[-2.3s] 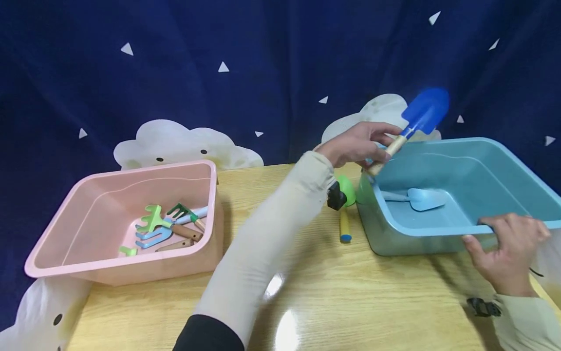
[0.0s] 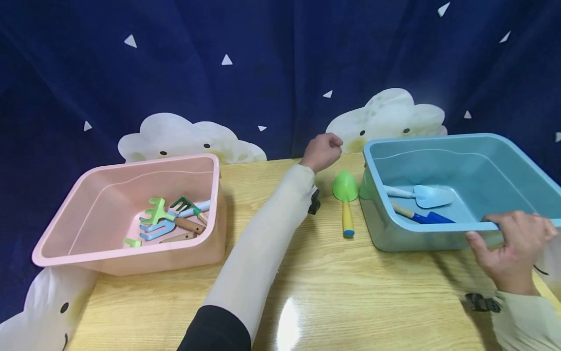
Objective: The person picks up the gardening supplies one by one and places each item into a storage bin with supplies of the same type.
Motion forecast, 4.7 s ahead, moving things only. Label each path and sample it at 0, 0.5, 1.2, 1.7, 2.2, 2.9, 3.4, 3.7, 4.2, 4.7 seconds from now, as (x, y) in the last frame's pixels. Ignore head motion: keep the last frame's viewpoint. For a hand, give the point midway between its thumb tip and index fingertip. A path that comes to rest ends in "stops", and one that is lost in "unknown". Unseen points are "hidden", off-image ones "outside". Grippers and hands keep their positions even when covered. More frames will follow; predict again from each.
green trowel with yellow handle: (346, 203) (346, 203) (346, 203) (346, 203) (345, 201) (350, 201) (349, 201) (348, 202) (346, 200) (335, 182)
left hand: (342, 146) (315, 178) (336, 198) (347, 212) (348, 209) (353, 208) (357, 210) (355, 209) (350, 206) (338, 191)

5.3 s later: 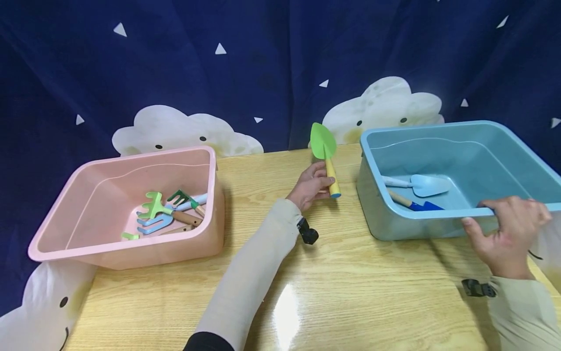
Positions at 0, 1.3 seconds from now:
green trowel with yellow handle: (327, 159) (321, 106)
left hand: (333, 171) (323, 124)

